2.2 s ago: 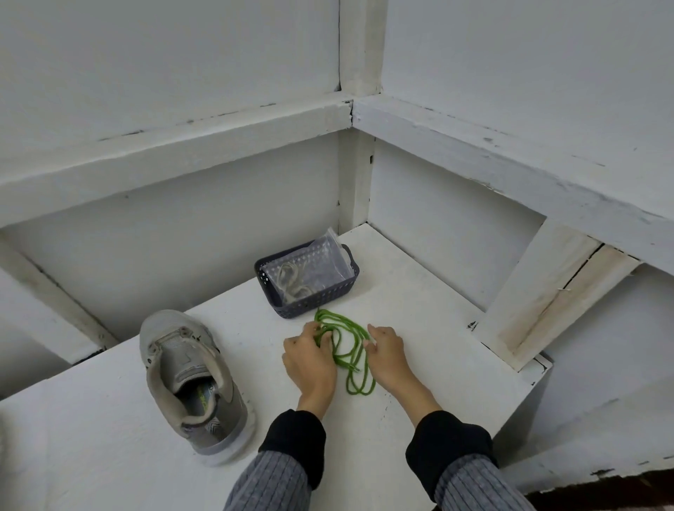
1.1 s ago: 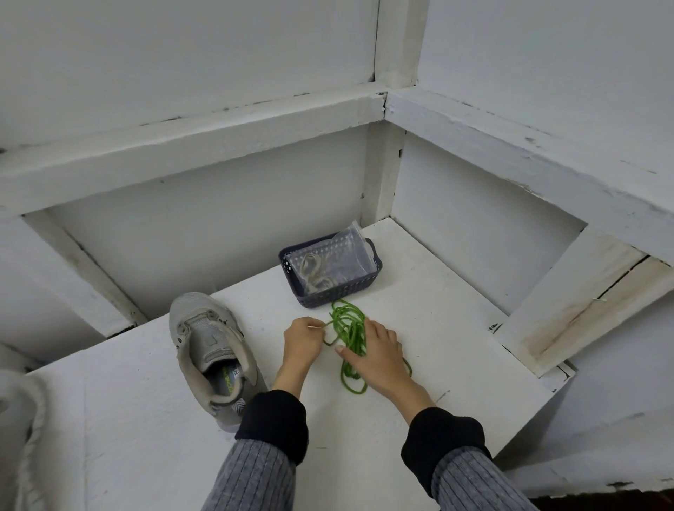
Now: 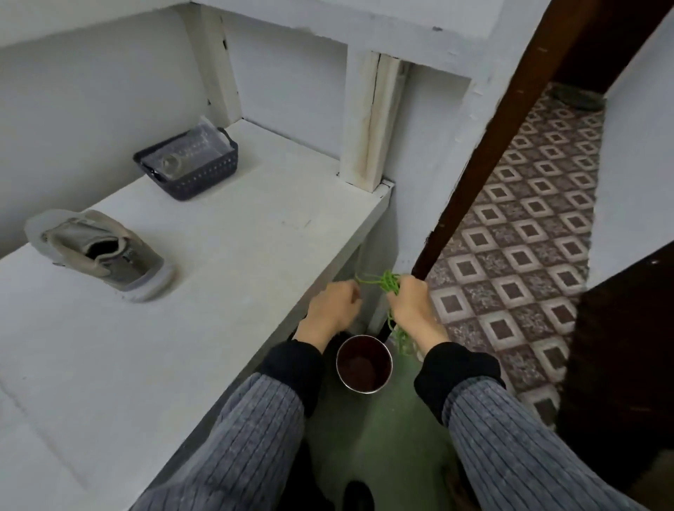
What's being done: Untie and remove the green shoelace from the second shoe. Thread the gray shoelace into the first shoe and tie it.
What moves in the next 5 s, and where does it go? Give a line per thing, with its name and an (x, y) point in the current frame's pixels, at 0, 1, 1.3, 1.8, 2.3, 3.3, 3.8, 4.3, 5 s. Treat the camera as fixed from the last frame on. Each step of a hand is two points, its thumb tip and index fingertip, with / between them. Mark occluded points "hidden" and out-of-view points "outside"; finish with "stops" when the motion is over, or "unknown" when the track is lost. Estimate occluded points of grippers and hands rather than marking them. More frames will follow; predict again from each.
green shoelace bundle: (391, 287) (360, 361) (366, 358) hidden hidden hidden hidden hidden hidden
gray sneaker: (100, 253) (100, 253) (100, 253) (100, 253) (100, 253) (98, 247) (87, 235) (79, 236) (79, 236)
clear plastic bag: (187, 153) (187, 153) (187, 153) (187, 153) (187, 153) (174, 183) (125, 170) (35, 198) (79, 199)
left hand: (357, 298)/(357, 294) (342, 353)/(342, 351) (361, 337)/(361, 338) (396, 223)/(392, 226) (111, 187)/(116, 189) (45, 233)/(47, 233) (31, 204)/(31, 201) outside (28, 185)/(43, 184)
right hand: (391, 289)/(394, 292) (363, 355)/(364, 346) (376, 345)/(373, 345) (408, 217)/(406, 217) (173, 151)/(177, 158) (185, 146)/(185, 139) (110, 124)/(110, 129) outside (33, 170)/(35, 181)

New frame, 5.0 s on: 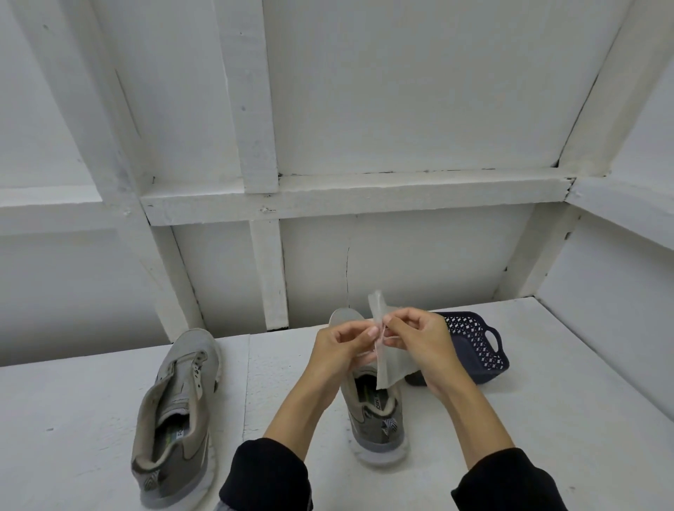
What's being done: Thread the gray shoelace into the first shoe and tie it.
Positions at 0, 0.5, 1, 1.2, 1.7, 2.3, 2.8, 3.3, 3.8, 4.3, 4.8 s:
clear plastic bag: (390, 342) (396, 338) (407, 325) (408, 320) (460, 320) (530, 366) (556, 385) (544, 390) (459, 319) (511, 346) (535, 360)
gray shoelace: hidden hidden hidden hidden hidden hidden hidden (538, 374) (549, 429) (550, 437) (550, 437)
gray shoelace: hidden hidden hidden hidden hidden hidden hidden (507, 374) (436, 328) (478, 342) (508, 345)
left hand: (376, 329)/(382, 327) (371, 322)/(375, 326) (381, 314)/(381, 313) (388, 306)/(389, 303) (411, 315)/(402, 313) (490, 338)/(489, 328) (509, 358)/(525, 347) (505, 363)/(509, 362) (427, 319)/(423, 314) (474, 335)/(469, 324) (494, 338)/(503, 347)
right hand: (385, 316)/(380, 324) (431, 320)/(430, 324) (445, 327)/(435, 316) (423, 324)/(407, 319) (491, 339)/(499, 295) (554, 372)/(535, 358) (556, 375)/(536, 357) (548, 387)/(535, 377) (547, 428)/(541, 422) (582, 378)/(579, 366) (554, 390)/(537, 358)

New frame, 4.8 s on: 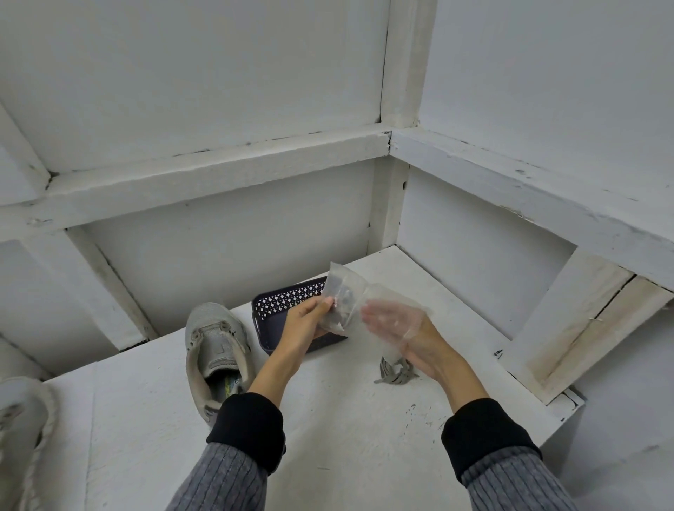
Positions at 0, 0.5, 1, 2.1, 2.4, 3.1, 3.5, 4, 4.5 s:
gray sneaker: (219, 360) (219, 360) (219, 360) (219, 360) (219, 360) (218, 383) (188, 406) (196, 412) (196, 412)
dark perforated plastic basket: (295, 315) (295, 315) (295, 315) (356, 290) stops
clear plastic bag: (371, 309) (363, 308) (338, 305) (369, 278) (362, 283) stops
gray shoelace: (343, 302) (342, 305) (361, 308) (419, 323) (403, 317) (241, 350) (205, 369) (194, 342) (210, 329)
left hand: (331, 300)/(339, 306) (326, 294)/(349, 296) (290, 291)/(296, 287) (335, 301)/(343, 295) (329, 300)/(334, 288) (191, 366)/(191, 364) (157, 392)/(156, 386) (176, 343)/(175, 330) (179, 321)/(188, 320)
right hand: (374, 334)/(365, 309) (345, 309)/(341, 311) (361, 303)/(359, 301) (426, 319)/(422, 320) (410, 313)/(405, 312) (245, 343)/(238, 341) (205, 357)/(201, 357) (192, 331)/(187, 325) (265, 320)/(262, 318)

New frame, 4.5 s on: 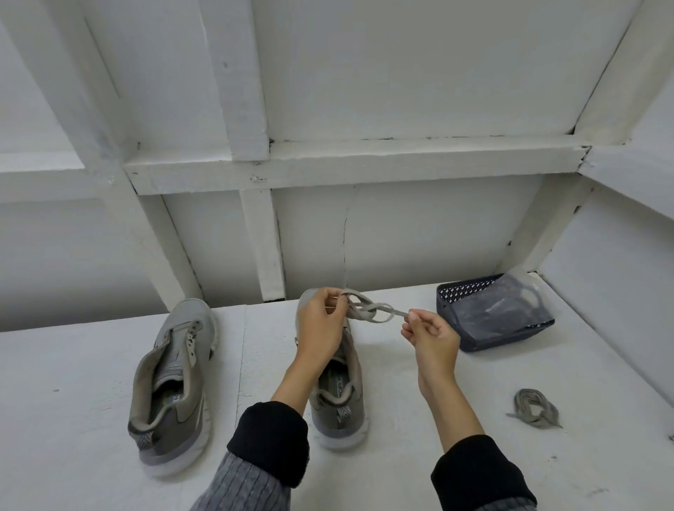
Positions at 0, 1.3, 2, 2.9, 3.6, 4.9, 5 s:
gray sneaker: (336, 379) (336, 379) (333, 376) (329, 397) (330, 394) (332, 402) (332, 402)
gray shoelace: (362, 308) (398, 347) (403, 359) (383, 348) (380, 343) (402, 347) (402, 347)
left hand: (341, 293)/(348, 294) (384, 304)/(391, 288) (307, 332)/(308, 317) (332, 309)/(327, 332) (333, 317)/(337, 329) (332, 336)/(330, 330) (332, 337)/(329, 331)
right hand: (412, 314)/(410, 311) (412, 303)/(405, 312) (362, 331)/(357, 340) (372, 314)/(368, 325) (375, 320)/(368, 326) (341, 334)/(339, 337) (343, 333)/(339, 337)

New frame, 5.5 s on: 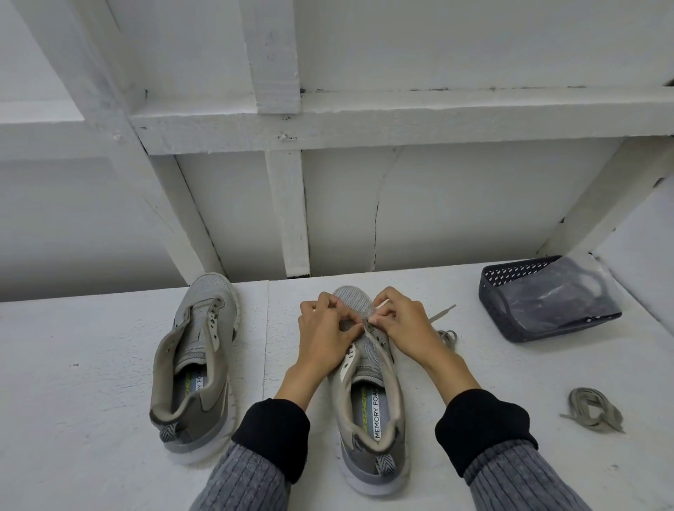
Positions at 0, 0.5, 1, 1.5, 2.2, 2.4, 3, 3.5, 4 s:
gray shoelace: (444, 337) (439, 338) (388, 328) (416, 334) (416, 333) (415, 333) (410, 338) (387, 327) (375, 323)
left hand: (361, 322)/(362, 319) (336, 306)/(337, 309) (356, 323)/(341, 311) (331, 320)/(336, 320) (332, 324)/(331, 320) (333, 322)/(333, 320) (315, 303)/(321, 309) (336, 317)/(333, 319) (325, 305)/(323, 309)
right hand: (372, 315)/(372, 309) (357, 313)/(350, 310) (361, 291)/(359, 294) (344, 324)/(341, 328) (343, 324)/(341, 329) (338, 322)/(335, 324) (355, 342)/(367, 329) (378, 336)/(374, 333) (385, 333)/(379, 333)

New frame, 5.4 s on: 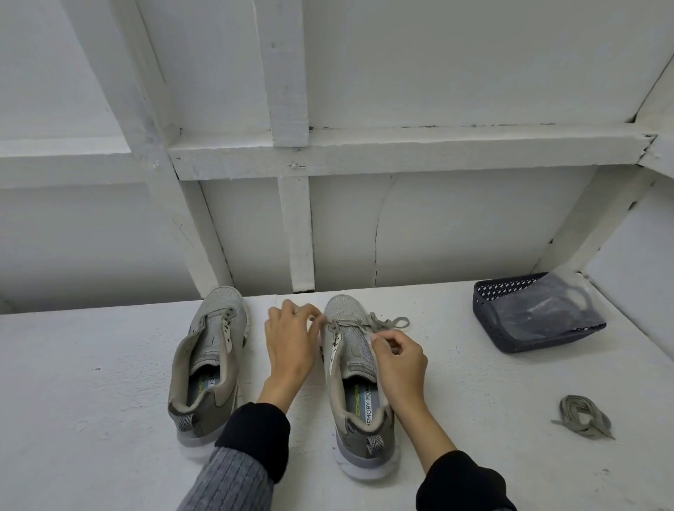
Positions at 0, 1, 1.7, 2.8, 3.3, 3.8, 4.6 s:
gray shoelace: (379, 325) (377, 319) (363, 326) (376, 326) (369, 320) (346, 320) (367, 317)
left hand: (319, 311)/(318, 315) (351, 322)/(351, 319) (353, 325)/(353, 321) (328, 297)/(332, 293) (318, 294)/(329, 282) (340, 299)/(346, 300) (299, 283)/(302, 284)
right hand: (375, 335)/(371, 338) (399, 301)/(394, 312) (374, 325)/(364, 315) (399, 314)/(394, 314) (388, 304)/(384, 308) (359, 311)/(359, 320) (396, 290)/(388, 308)

